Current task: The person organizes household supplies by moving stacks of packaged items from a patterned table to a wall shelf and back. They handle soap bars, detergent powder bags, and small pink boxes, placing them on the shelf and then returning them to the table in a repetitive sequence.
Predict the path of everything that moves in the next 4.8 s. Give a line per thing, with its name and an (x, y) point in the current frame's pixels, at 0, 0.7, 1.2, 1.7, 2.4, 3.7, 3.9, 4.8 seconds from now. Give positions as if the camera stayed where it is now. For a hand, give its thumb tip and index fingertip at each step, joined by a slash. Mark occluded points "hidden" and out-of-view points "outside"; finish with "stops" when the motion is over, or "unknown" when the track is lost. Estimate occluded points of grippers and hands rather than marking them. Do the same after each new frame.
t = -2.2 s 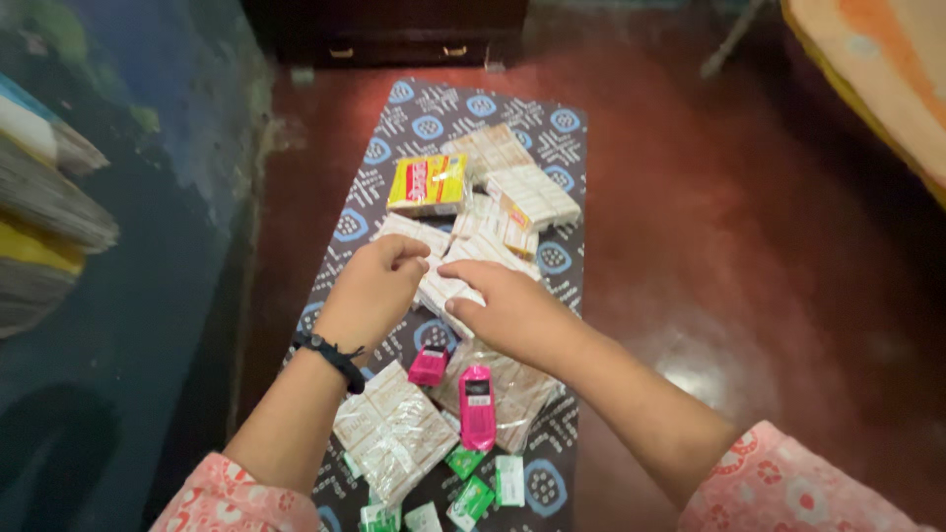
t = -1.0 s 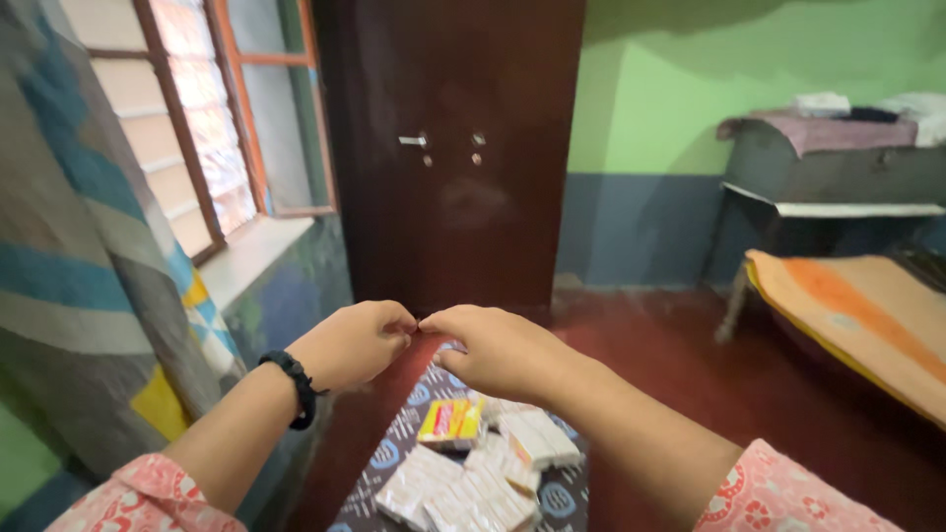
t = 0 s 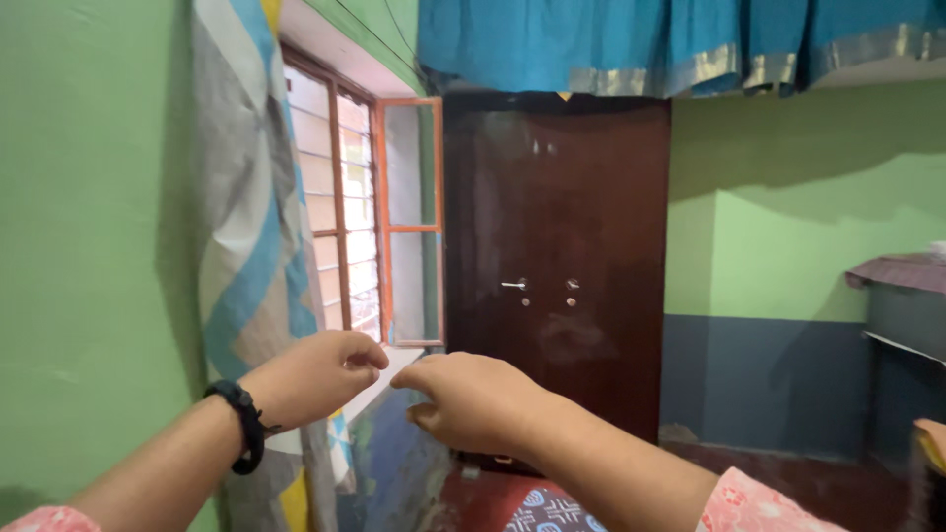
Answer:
left hand: (374, 371)/(380, 365) outside outside unknown
right hand: (417, 422)/(398, 388) outside outside unknown

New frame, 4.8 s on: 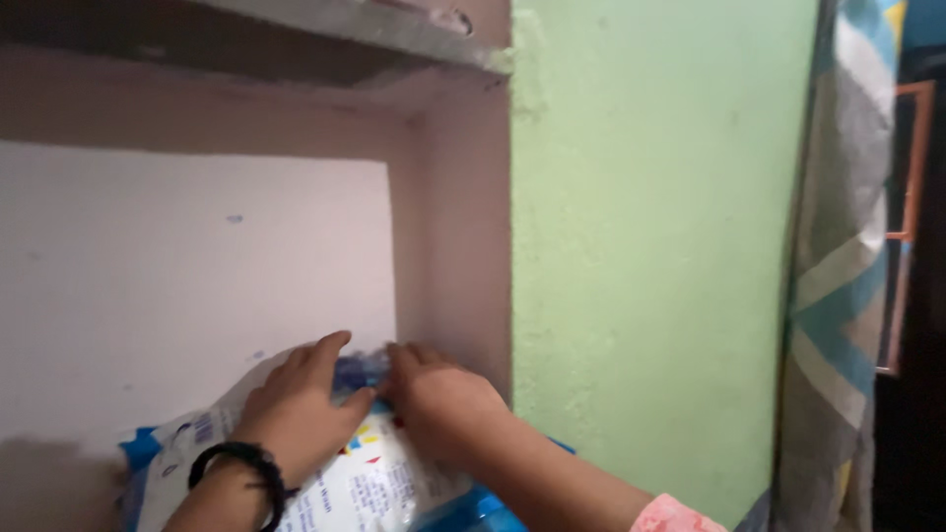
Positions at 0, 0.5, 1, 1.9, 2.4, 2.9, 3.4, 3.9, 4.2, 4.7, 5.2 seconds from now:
small blue-edged detergent sachet: (364, 371) (376, 359) (415, 326) (413, 329) (366, 330) (363, 318) (425, 352) (428, 341) (430, 317) (590, 244) outside
left hand: (366, 395)/(341, 330) (365, 395)/(333, 340) (362, 402)/(326, 330) (376, 371)/(334, 325) (345, 351)/(338, 368) (336, 341)/(340, 356) (374, 375)/(378, 386) (387, 385)/(361, 420) (384, 363)/(365, 380) (534, 300)/(506, 302) outside
right hand: (388, 397)/(389, 355) (405, 377)/(409, 357) (437, 351)/(438, 347) (427, 350)/(412, 341) (383, 378)/(393, 356) (395, 396)/(401, 391) (439, 387)/(432, 406) (467, 376)/(476, 386) (492, 358)/(497, 363) (766, 312)/(732, 312) unknown

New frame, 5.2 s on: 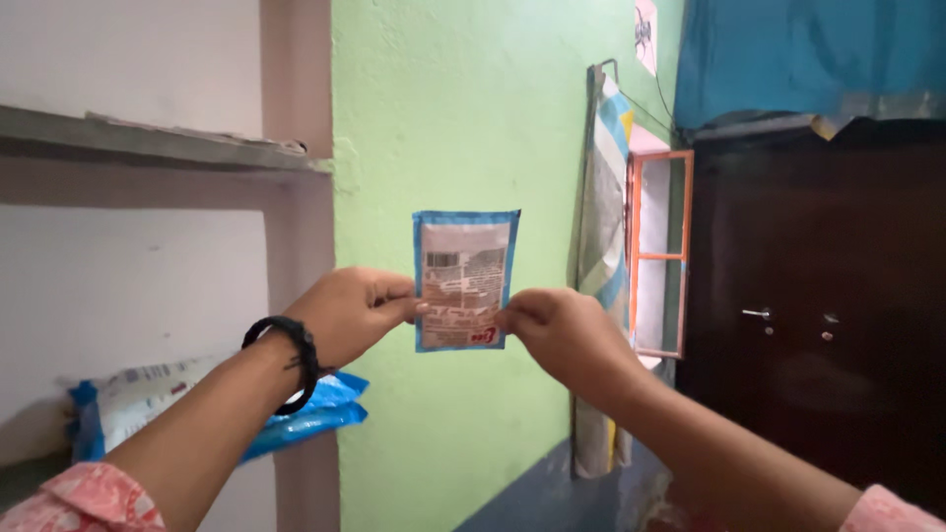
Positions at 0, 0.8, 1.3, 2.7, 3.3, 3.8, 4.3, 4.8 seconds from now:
small blue-edged detergent sachet: (463, 281) (669, 332) (648, 305) (727, 330) (817, 354) (821, 375) (818, 404) (825, 457)
left hand: (418, 308)/(411, 312) (640, 350)/(636, 332) (636, 305)/(624, 290) (714, 309)/(701, 303) (801, 323)/(794, 328) (806, 347)/(802, 353) (805, 380)/(803, 386) (812, 437)/(808, 442)
right hand: (502, 319)/(505, 322) (712, 359)/(710, 363) (684, 324)/(688, 325) (750, 330)/(753, 333) (843, 352)/(843, 354) (850, 374)/(845, 370) (857, 417)/(838, 403) (854, 469)/(838, 458)

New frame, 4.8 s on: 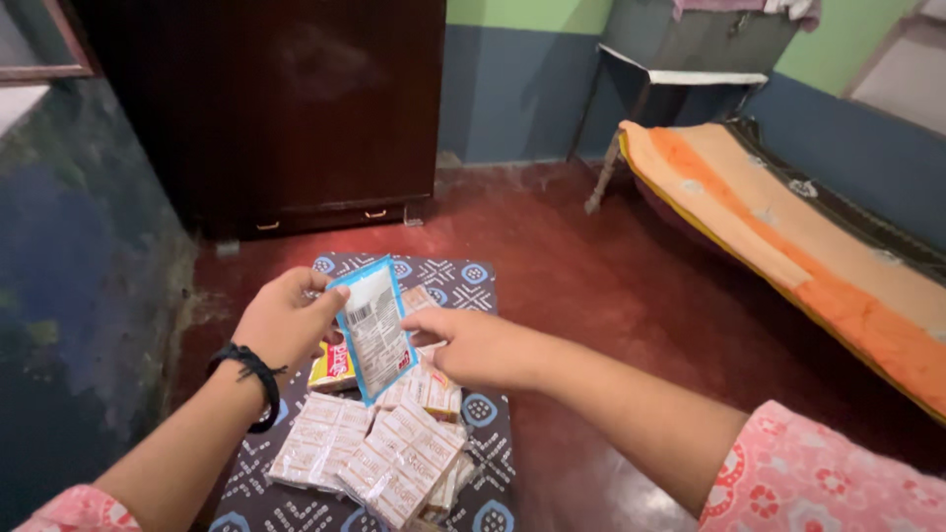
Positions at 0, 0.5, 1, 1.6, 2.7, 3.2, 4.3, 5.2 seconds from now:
small blue-edged detergent sachet: (374, 328) (378, 383) (387, 425) (382, 459) (396, 452) stops
left hand: (343, 294)/(337, 297) (361, 368)/(354, 372) (368, 414)/(370, 416) (360, 462)/(361, 462) (374, 481)/(353, 465) (386, 444)/(382, 433) (466, 324)/(464, 310) (655, 292)/(628, 266)
right hand: (431, 358)/(396, 328) (444, 426)/(418, 396) (453, 459)/(437, 427) (461, 474)/(446, 444) (477, 475)/(460, 447) (464, 459)/(445, 432) (592, 347)/(553, 276) (827, 322)/(738, 202)

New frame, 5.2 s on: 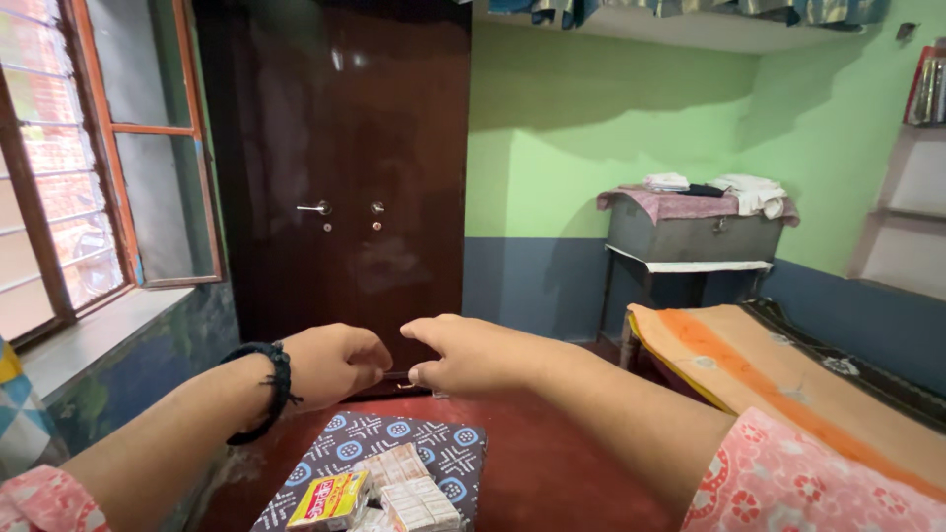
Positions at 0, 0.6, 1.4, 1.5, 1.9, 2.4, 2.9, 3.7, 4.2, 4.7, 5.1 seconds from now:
left hand: (375, 375)/(382, 367) (329, 401)/(339, 390) outside outside outside unknown
right hand: (416, 378)/(407, 330) (403, 422)/(386, 375) outside outside outside unknown

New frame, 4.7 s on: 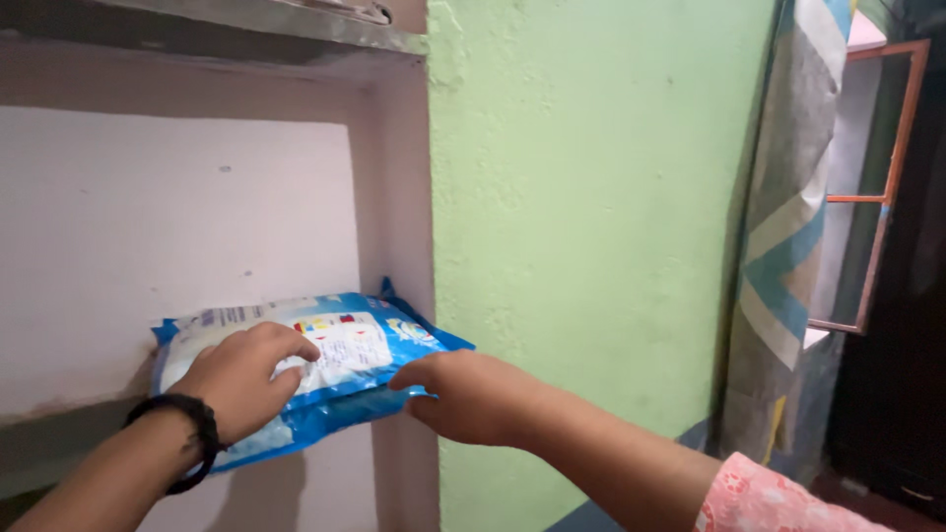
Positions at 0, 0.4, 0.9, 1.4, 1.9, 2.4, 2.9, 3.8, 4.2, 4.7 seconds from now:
large blue and white detergent powder bag: (296, 355) (296, 355) (296, 355) (296, 355) (301, 350) (299, 349) (277, 372) (246, 369) (240, 364) (205, 392)
left hand: (294, 372)/(311, 359) (286, 431)/(308, 334) (243, 420)/(305, 334) (273, 421)/(280, 324) (235, 423)/(256, 333) (223, 428)/(225, 344) (202, 452)/(193, 374) (163, 456)/(134, 397) (211, 439)/(198, 348) (328, 393)/(279, 317)
right hand: (414, 412)/(395, 392) (370, 394)/(352, 366) (341, 409)/(338, 333) (347, 379)/(331, 321) (367, 398)/(331, 342) (375, 445)/(343, 355) (332, 425)/(317, 345) (334, 381)/(269, 335) (333, 371)/(269, 325) (341, 393)/(375, 314)

